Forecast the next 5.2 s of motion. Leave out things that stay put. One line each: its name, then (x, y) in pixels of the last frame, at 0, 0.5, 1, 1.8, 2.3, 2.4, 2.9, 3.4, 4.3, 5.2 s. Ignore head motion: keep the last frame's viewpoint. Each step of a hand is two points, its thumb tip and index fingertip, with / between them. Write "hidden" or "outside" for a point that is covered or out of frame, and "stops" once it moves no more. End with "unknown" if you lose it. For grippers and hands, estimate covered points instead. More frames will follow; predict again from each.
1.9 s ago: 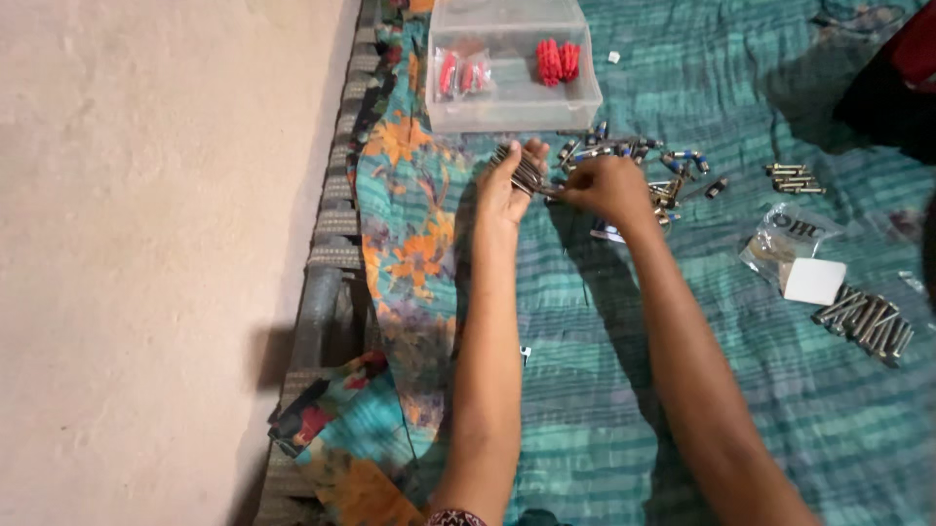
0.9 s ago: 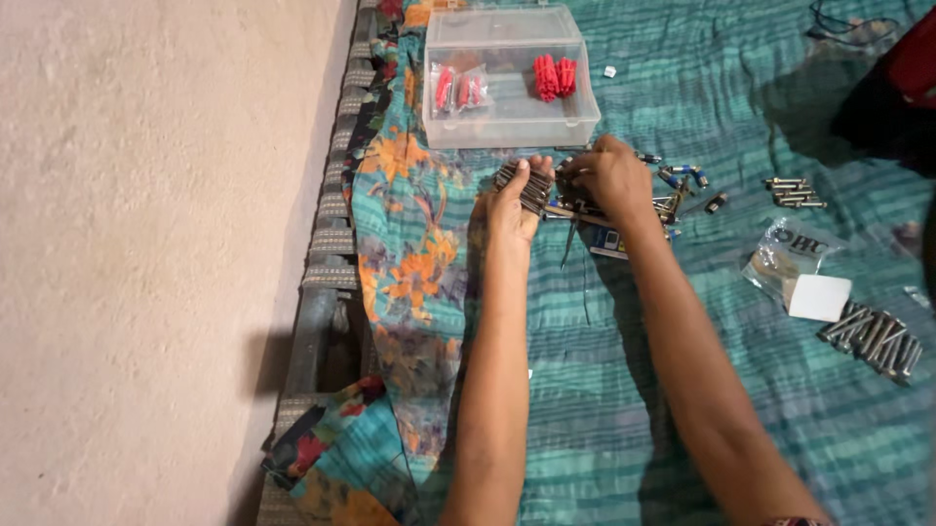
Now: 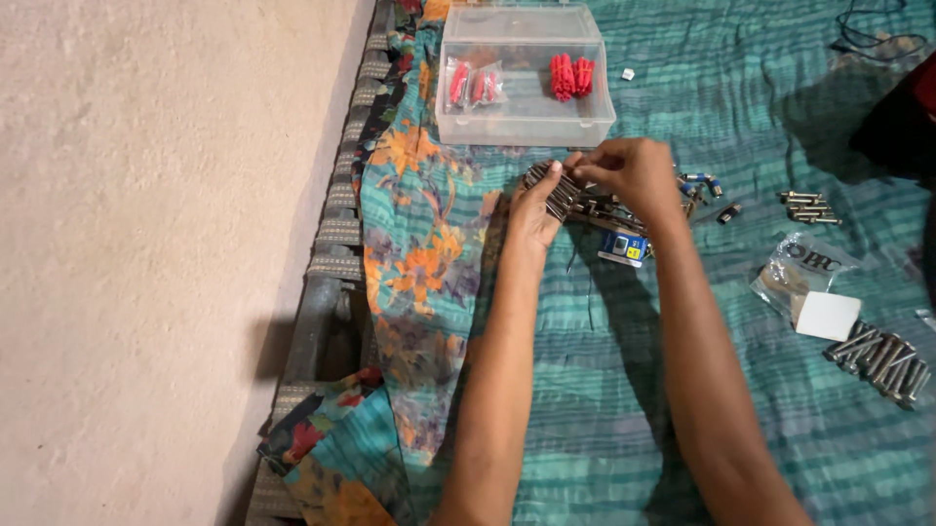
bundle of long metal screws: (553, 188) (536, 184) (540, 185) (557, 182) (558, 175) (558, 175) (560, 176) (577, 164) (569, 173) (579, 168)
left hand: (557, 166)/(567, 159) (536, 162)/(537, 162) (541, 162)/(540, 161) (569, 162)/(562, 156) (561, 152)/(556, 150) (560, 154)/(556, 151) (567, 154)/(563, 147) (590, 145)/(582, 133) (581, 151)/(576, 143) (591, 153)/(588, 144)
right hand: (582, 170)/(588, 163) (583, 200)/(589, 177) (593, 177)/(597, 168) (592, 164)/(593, 158) (576, 150)/(584, 144) (570, 150)/(577, 144) (641, 114)/(598, 108) (638, 111)/(615, 126) (616, 187)/(636, 170) (644, 157)/(646, 156)

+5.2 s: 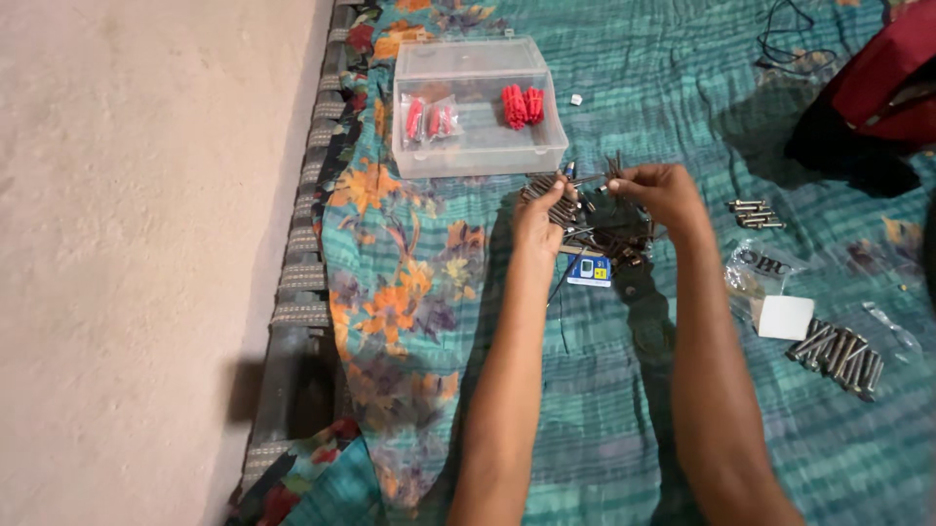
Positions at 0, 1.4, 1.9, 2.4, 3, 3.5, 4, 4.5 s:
bundle of long metal screws: (550, 199) (574, 183) (521, 182) (510, 182) (505, 184) (502, 186) (503, 186) (548, 185)
left hand: (560, 183)/(556, 175) (592, 175)/(582, 164) (525, 169)/(517, 162) (516, 164)/(507, 159) (506, 164)/(496, 161) (504, 165)/(493, 159) (504, 161)/(494, 156) (556, 163)/(551, 157)
right hand: (610, 184)/(612, 183) (647, 135)/(609, 127) (593, 175)/(591, 165) (594, 164)/(594, 158) (573, 162)/(573, 159) (567, 161)/(558, 157) (557, 182)/(546, 181) (585, 160)/(584, 154)

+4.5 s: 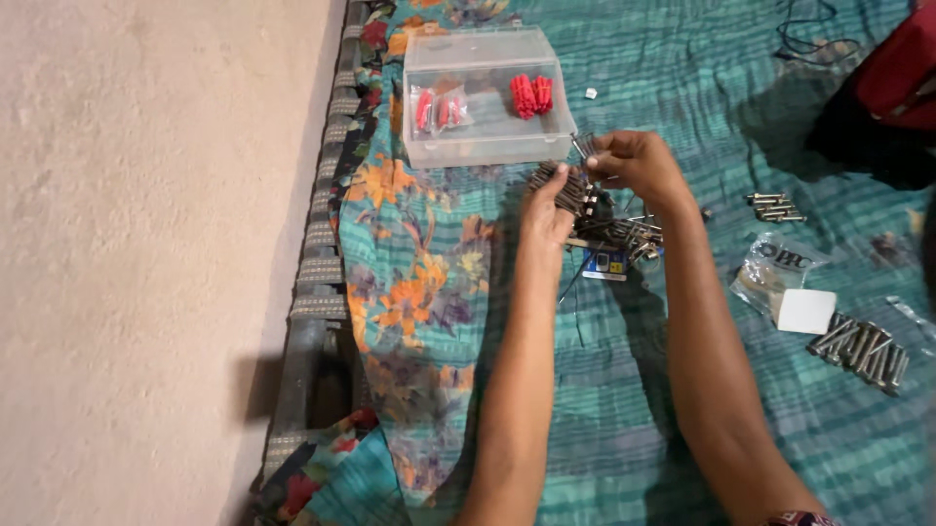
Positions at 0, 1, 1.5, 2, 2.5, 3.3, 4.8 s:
bundle of long metal screws: (557, 187) (569, 185) (580, 191) (560, 199) (567, 198) (576, 194) (559, 193)
left hand: (565, 164)/(560, 159) (577, 171)/(572, 158) (592, 179)/(579, 167) (571, 184)/(559, 180) (579, 183)/(568, 177) (587, 178)/(577, 170) (570, 176)/(558, 175)
right hand: (594, 161)/(593, 155) (621, 122)/(579, 121) (655, 183)/(660, 190) (636, 202)/(652, 198) (625, 201)/(637, 191) (616, 159)/(612, 165) (644, 207)/(660, 196)

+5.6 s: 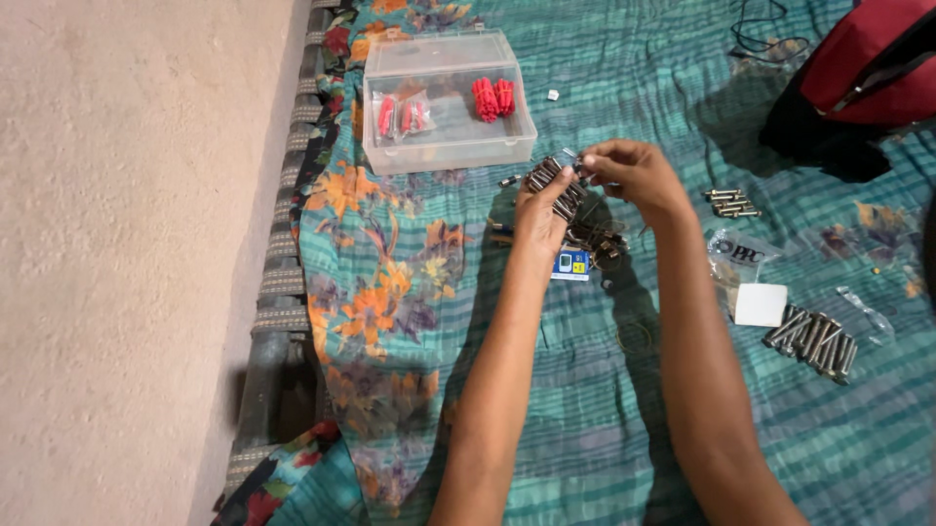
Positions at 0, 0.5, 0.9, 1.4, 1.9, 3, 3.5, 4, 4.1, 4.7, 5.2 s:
bundle of long metal screws: (554, 188) (551, 183) (550, 181) (541, 179) (532, 183) (536, 180) (529, 181) (534, 181) (534, 182) (542, 177) (564, 176)
left hand: (569, 171)/(559, 164) (563, 167)/(550, 160) (564, 165)/(555, 159) (560, 166)/(547, 158) (543, 165)/(535, 158) (547, 159)/(539, 155) (537, 162)/(531, 157) (543, 163)/(538, 158) (544, 163)/(539, 158) (550, 157)/(545, 152) (577, 159)/(568, 153)
right hand: (589, 160)/(585, 158) (578, 166)/(567, 164) (579, 165)/(577, 168) (565, 151)/(568, 153) (605, 208)/(594, 191) (599, 144)/(591, 121) (593, 168)/(591, 155) (591, 167)/(591, 171) (586, 151)/(587, 158) (593, 128)/(588, 117) (623, 123)/(615, 125)

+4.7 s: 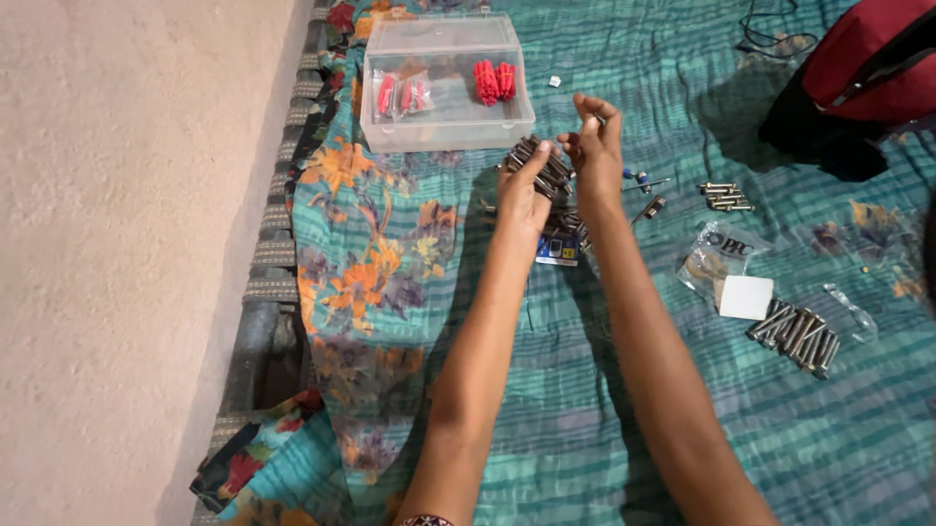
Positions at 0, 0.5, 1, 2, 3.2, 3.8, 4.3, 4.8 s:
bundle of long metal screws: (538, 167) (560, 166) (526, 149) (556, 192) (556, 213) (575, 180) (574, 195) (577, 195)
left hand: (547, 147)/(542, 142) (574, 150)/(565, 143) (543, 136)/(535, 120) (560, 221)/(548, 121) (569, 229)/(550, 126) (595, 197)/(581, 151) (572, 139)/(554, 131) (559, 154)/(556, 182)
right hand: (592, 120)/(587, 108) (620, 116)/(613, 118) (595, 139)/(593, 110) (541, 189)/(546, 180) (556, 184)/(553, 186) (593, 157)/(589, 160) (584, 159)/(580, 164) (600, 157)/(595, 162)

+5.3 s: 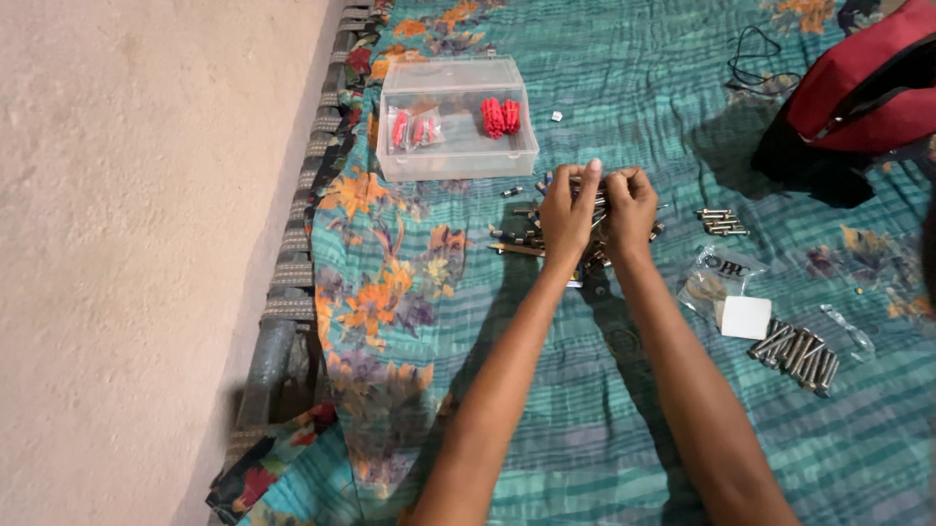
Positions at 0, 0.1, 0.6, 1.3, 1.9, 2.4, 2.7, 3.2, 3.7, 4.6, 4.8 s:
bundle of long metal screws: (595, 202) (597, 201) (590, 192) (531, 185) (514, 179) (510, 175) (500, 170) (516, 161) (555, 165) (577, 181) (599, 189)
thin yellow rubber band: hidden hidden hidden hidden hidden hidden hidden (510, 164) (541, 165) hidden hidden
left hand: (595, 166)/(587, 176) (595, 165)/(589, 173) (574, 159)/(577, 164) (512, 168)/(521, 172) (500, 164)/(519, 171) (494, 162)/(530, 173) (484, 160)/(506, 161) (471, 138)/(495, 143) (513, 136)/(523, 143) (550, 152)/(567, 166) (577, 164)/(587, 167)
right hand: (613, 173)/(611, 180) (613, 173)/(613, 183) (610, 173)/(613, 184) (576, 202)/(568, 197) (562, 244)/(554, 246) (541, 256)/(529, 251) (531, 247)/(516, 247) (556, 179)/(545, 157) (631, 142)/(560, 152) (587, 165)/(587, 158) (621, 164)/(611, 166)

